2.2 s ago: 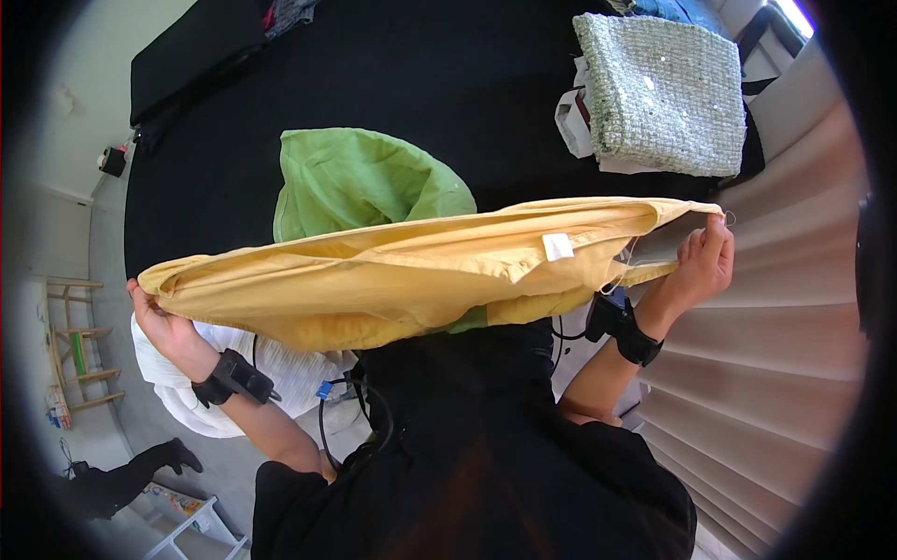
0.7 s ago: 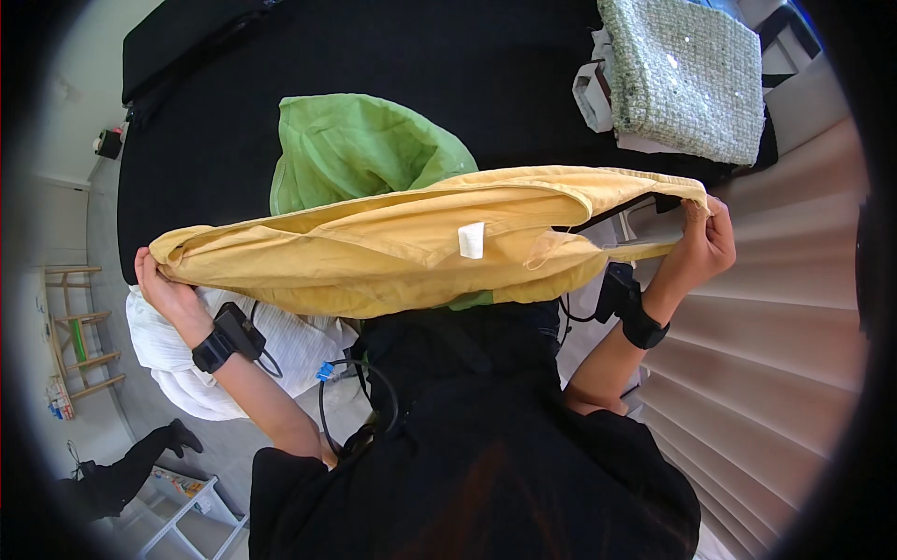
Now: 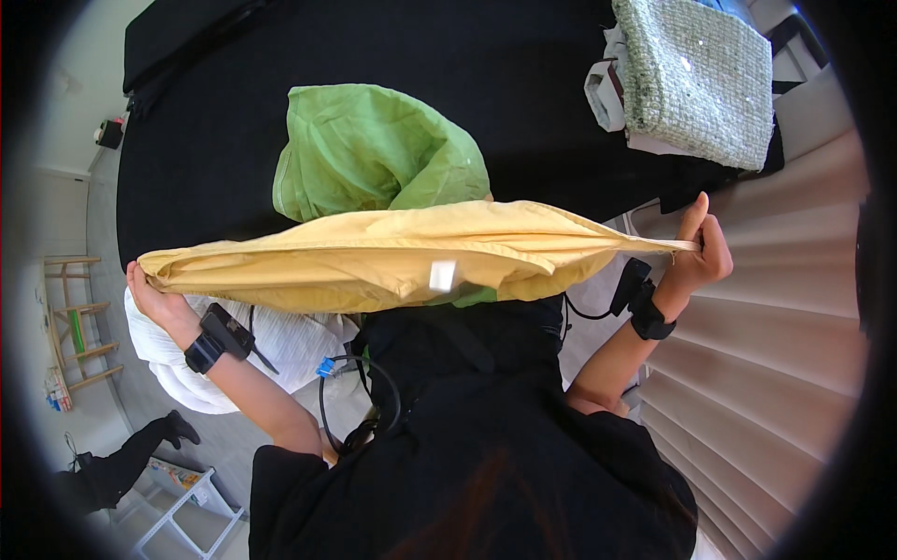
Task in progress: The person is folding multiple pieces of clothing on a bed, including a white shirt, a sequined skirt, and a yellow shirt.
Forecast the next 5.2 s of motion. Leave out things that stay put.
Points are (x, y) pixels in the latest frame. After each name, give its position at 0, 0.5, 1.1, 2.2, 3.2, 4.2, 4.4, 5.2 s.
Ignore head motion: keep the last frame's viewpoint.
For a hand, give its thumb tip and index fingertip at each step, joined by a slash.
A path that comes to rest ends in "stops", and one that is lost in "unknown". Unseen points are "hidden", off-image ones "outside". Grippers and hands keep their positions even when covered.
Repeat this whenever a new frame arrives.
yellow and green dress: (413, 238) (407, 239) (382, 234) (273, 288) (379, 185) (350, 165) (359, 174) (306, 160)
left hand: (136, 263)/(131, 258) (139, 263)/(133, 260) (150, 236)/(145, 224) unknown
right hand: (697, 190)/(690, 227) (718, 184)/(701, 212) (741, 189)/(709, 189) (828, 132)/(828, 146) (685, 77)/(707, 87) outside outside outside

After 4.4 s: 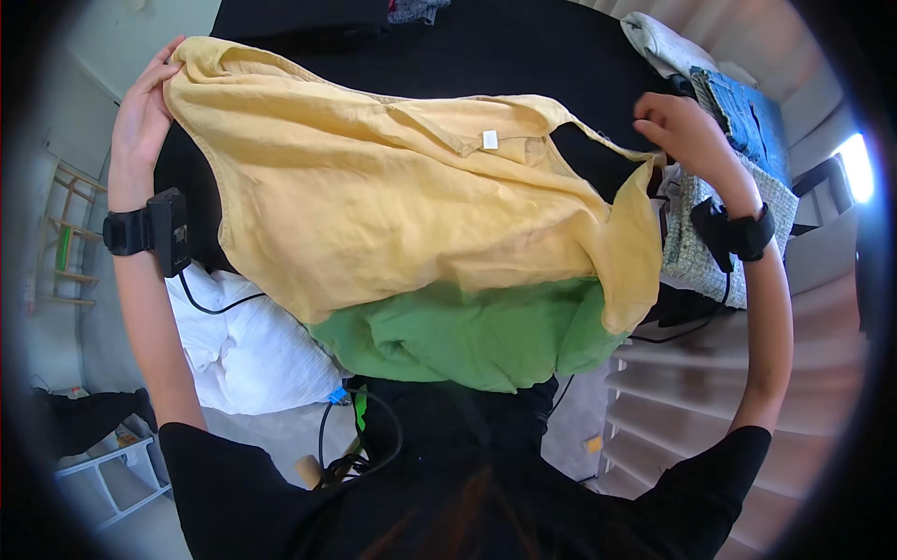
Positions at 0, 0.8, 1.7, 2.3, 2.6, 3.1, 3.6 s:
yellow and green dress: (428, 231) (424, 219) (492, 181) (505, 210) (507, 169) (523, 221) (678, 280)
left hand: (173, 63)/(185, 39) (119, 54)/(129, 25) unknown
right hand: (641, 125)/(644, 119) (654, 42)/(637, 51) unknown

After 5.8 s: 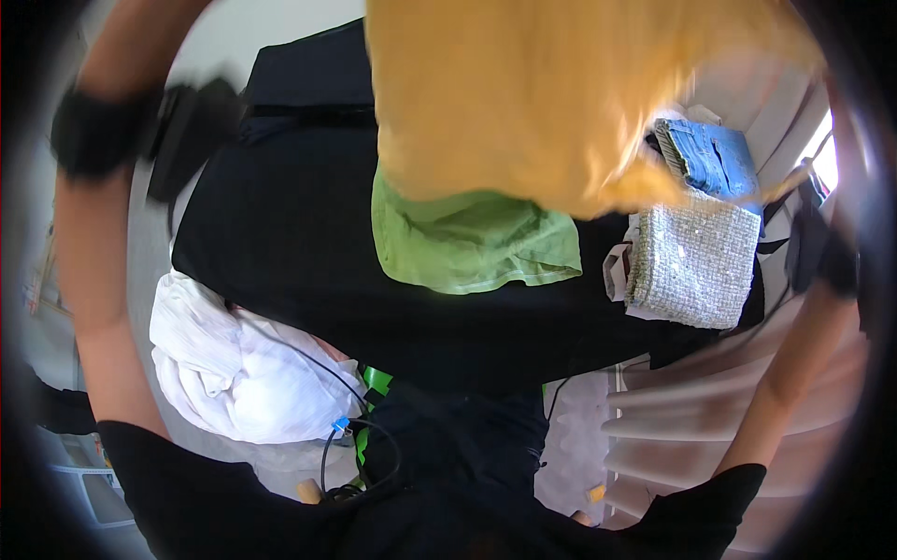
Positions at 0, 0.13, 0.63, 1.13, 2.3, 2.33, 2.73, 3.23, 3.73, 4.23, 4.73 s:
yellow and green dress: (512, 147) (516, 268) (483, 283) (523, 1) (508, 258) (508, 258) (503, 270) (508, 250) (502, 266) (509, 260) (512, 260)
left hand: outside (352, 288)/(415, 254) (448, 144)/(471, 138) outside (419, 380)/(422, 375) (428, 336)/(434, 329) (480, 139)/(467, 145) (474, 114)/(492, 121) (468, 122)/(471, 123) (471, 85)/(478, 81) (455, 142)/(482, 126)
right hand: (771, 125)/(765, 102) (738, 284)/(719, 248) (675, 154)/(651, 130) outside (547, 394)/(537, 374) (558, 354)/(550, 333) (567, 150)/(585, 156) (593, 139)/(582, 132) (586, 148)/(582, 141) (587, 116)/(588, 115) (650, 202)/(622, 177)

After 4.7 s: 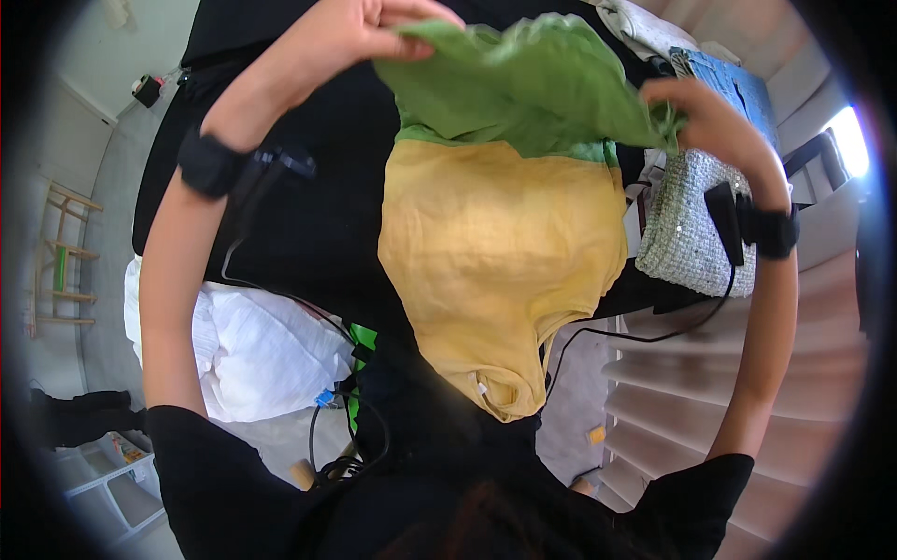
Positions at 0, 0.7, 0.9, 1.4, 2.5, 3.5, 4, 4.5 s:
yellow and green dress: (505, 203) (507, 242) (507, 242) (493, 239) (488, 128) (468, 230) stops
left hand: (422, 58)/(458, 35) (470, 199)/(492, 148) (445, 229)/(460, 178) (443, 163)/(452, 119) outside (387, 314)/(426, 272) (427, 221)/(427, 185) (418, 221)/(416, 185)
right hand: (675, 141)/(642, 107) (553, 192)/(547, 155) (545, 208)/(563, 164) (589, 145)/(577, 114) outside (507, 299)/(508, 275) (457, 225)/(464, 197) (542, 231)/(543, 199)

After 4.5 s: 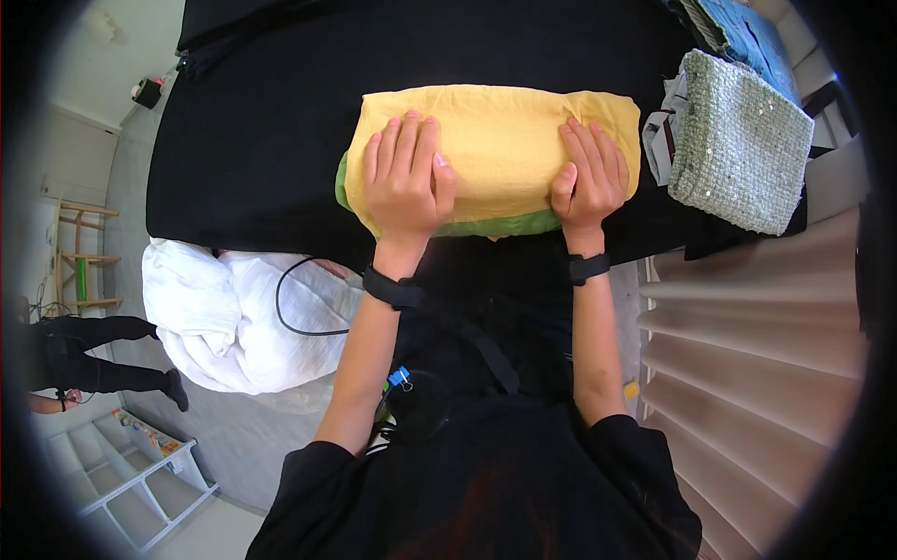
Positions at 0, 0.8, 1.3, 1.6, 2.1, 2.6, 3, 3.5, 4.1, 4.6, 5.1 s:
yellow and green dress: (491, 158) (491, 158) (491, 158) (491, 158) (497, 166) (494, 164) (497, 164) (515, 189) (784, 146) (729, 121) (738, 117)
left hand: (438, 157)/(433, 121) (434, 157)/(426, 122) (435, 159)/(429, 124) (437, 158)/(431, 124) (451, 155)/(428, 117) (445, 151)/(430, 114) (404, 160)/(361, 132) (411, 204)/(387, 173) unknown
right hand: (570, 160)/(567, 129) (493, 148)/(493, 122) (575, 161)/(569, 130) (590, 144)/(576, 127) (597, 139)/(602, 115) (605, 138)/(614, 118) (602, 165)/(633, 139) (620, 239)/(634, 181) unknown

